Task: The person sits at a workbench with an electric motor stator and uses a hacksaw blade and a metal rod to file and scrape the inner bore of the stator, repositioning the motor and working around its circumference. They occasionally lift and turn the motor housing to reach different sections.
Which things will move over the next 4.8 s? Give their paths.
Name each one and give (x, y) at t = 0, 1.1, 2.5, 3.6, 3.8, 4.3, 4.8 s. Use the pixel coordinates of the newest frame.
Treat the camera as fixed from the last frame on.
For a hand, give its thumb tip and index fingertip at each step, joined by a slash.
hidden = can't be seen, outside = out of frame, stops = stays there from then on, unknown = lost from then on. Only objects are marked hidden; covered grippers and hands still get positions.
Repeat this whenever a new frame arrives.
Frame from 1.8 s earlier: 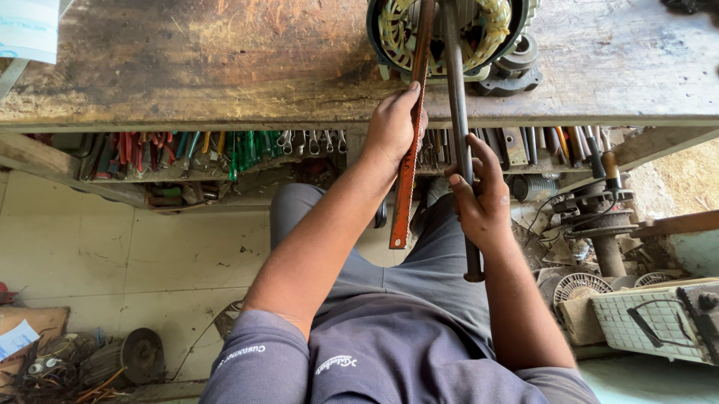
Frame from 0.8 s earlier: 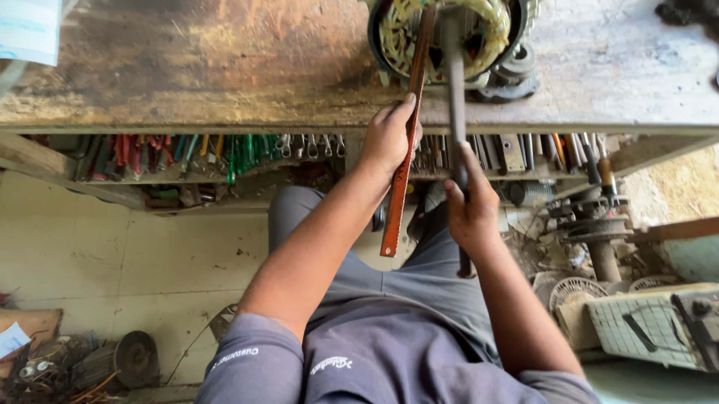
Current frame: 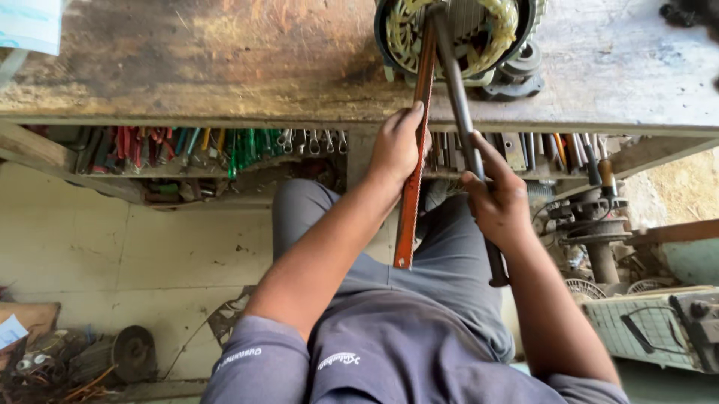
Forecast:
orange hacksaw blade: (417, 140) (430, 130) (441, 136) (431, 119) (432, 118) (440, 130) (437, 124)
dark metal rod: (469, 146) (470, 120) (495, 132) (491, 124) (490, 119) (491, 149) (491, 143)
left hand: (417, 106)/(425, 129) (427, 102)/(435, 121) (437, 113)/(449, 133) (428, 81)/(439, 106) (430, 76)/(441, 105) (437, 102)/(448, 120) (435, 92)/(445, 117)
right hand: (466, 176)/(478, 134) (468, 124)/(480, 88) (493, 155)/(503, 113) (481, 129)/(489, 85) (479, 125)/(487, 84) (482, 176)/(502, 129) (485, 172)/(501, 128)

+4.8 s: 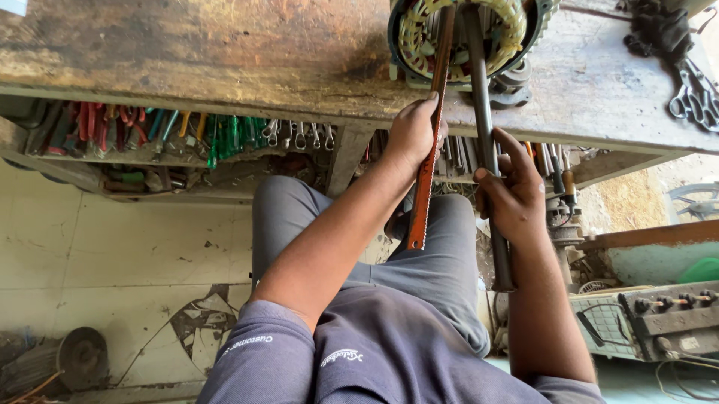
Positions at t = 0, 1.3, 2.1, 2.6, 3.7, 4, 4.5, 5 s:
orange hacksaw blade: (433, 126) (432, 133) (439, 129) (439, 129) (435, 133) (439, 133) (434, 140) (435, 153)
dark metal rod: (488, 146) (475, 144) (492, 136) (486, 119) (497, 127) (488, 127) (488, 138) (498, 155)
left hand: (433, 94)/(441, 119) (431, 104)/(442, 121) (436, 101)/(444, 123) (437, 105)/(445, 123) (433, 108)/(446, 123) (437, 104)/(447, 123) (431, 120)/(440, 135) (429, 132)/(441, 156)
right hand: (480, 173)/(496, 132) (472, 172)/(488, 132) (484, 157)/(496, 115) (478, 124)/(489, 85) (486, 142)/(500, 100) (485, 146)/(498, 104) (479, 168)/(494, 128) (494, 181)/(502, 140)

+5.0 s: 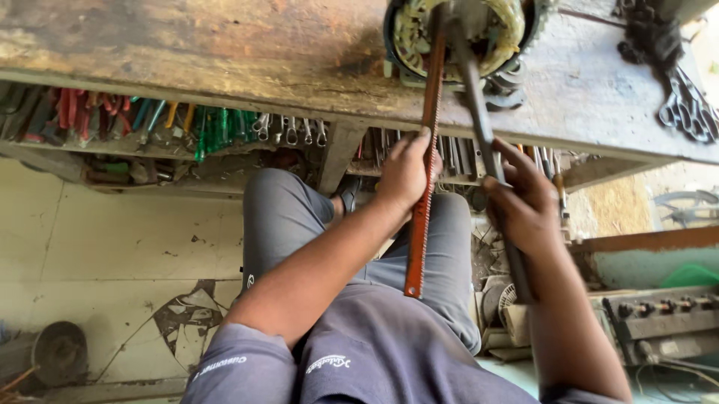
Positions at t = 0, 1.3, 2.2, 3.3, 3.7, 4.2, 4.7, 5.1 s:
orange hacksaw blade: (427, 154) (446, 131) (447, 135) (451, 143) (449, 140) (448, 144) (450, 145) (460, 140)
dark metal rod: (490, 157) (491, 155) (485, 149) (503, 149) (504, 153) (491, 144) (491, 139) (507, 150)
left hand: (422, 132)/(432, 157) (443, 102)/(453, 122) (443, 107)/(453, 130) (446, 114)/(462, 131) (446, 114)/(461, 129) (445, 118)/(461, 144) (442, 122)/(459, 143) (458, 115)/(469, 132)
right hand: (485, 184)/(495, 142) (486, 187)/(504, 147) (481, 185)/(499, 144) (503, 170)/(515, 127) (507, 185)/(517, 142) (500, 173)/(510, 130) (498, 164)/(508, 123) (514, 179)/(520, 135)

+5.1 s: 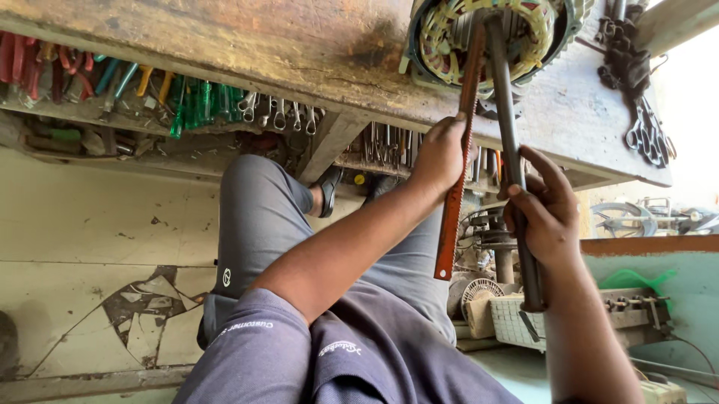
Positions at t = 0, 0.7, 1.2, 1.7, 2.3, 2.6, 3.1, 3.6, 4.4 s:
orange hacksaw blade: (462, 146) (460, 140) (456, 141) (377, 197) (367, 210) (349, 209) (377, 206) (343, 199) (439, 156)
dark metal rod: (512, 163) (518, 158) (511, 155) (469, 216) (389, 224) (401, 264) (380, 229) (447, 246) (497, 174)
left hand: (463, 121)/(470, 139) (463, 120)/(469, 132) (455, 118)/(465, 143) (353, 237)/(338, 221) (350, 228)/(328, 215) (352, 220)/(329, 209) (350, 226)/(327, 216) (325, 223)/(321, 237) (442, 125)/(447, 153)
right hand: (517, 191)/(525, 149) (519, 188)/(531, 147) (510, 183)/(526, 141) (460, 266)/(469, 225) (417, 257)/(408, 227) (415, 277)/(405, 257) (417, 270)/(408, 240) (458, 300)/(457, 253) (481, 196)/(507, 151)

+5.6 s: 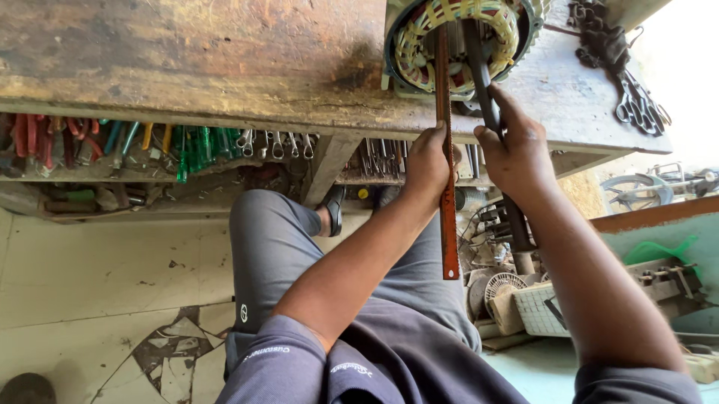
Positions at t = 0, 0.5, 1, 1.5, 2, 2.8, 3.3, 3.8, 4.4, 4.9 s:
dark metal rod: (497, 135) (496, 131) (503, 136) (497, 134) (491, 131) (496, 130) (492, 128) (502, 130) (499, 126) (493, 119)

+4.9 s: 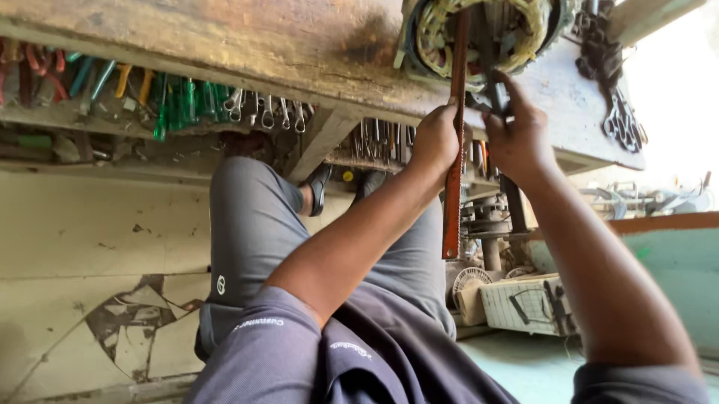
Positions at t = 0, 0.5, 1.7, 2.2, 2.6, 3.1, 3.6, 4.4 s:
dark metal rod: (500, 114) (517, 123) (515, 124) (504, 116) (508, 123) (523, 122) (504, 125) (509, 142)
left hand: (451, 103)/(466, 124) (449, 118)/(465, 136) (453, 113)/(466, 132) (454, 103)/(469, 124) (448, 113)/(459, 139) (455, 109)/(469, 127) (452, 112)/(467, 130) (452, 117)/(463, 139)
right hand: (493, 115)/(503, 71) (500, 126)/(514, 83) (503, 127)/(517, 85) (497, 113)/(508, 72) (498, 121)/(511, 79) (510, 119)/(528, 78) (497, 127)/(508, 88) (513, 158)/(519, 118)

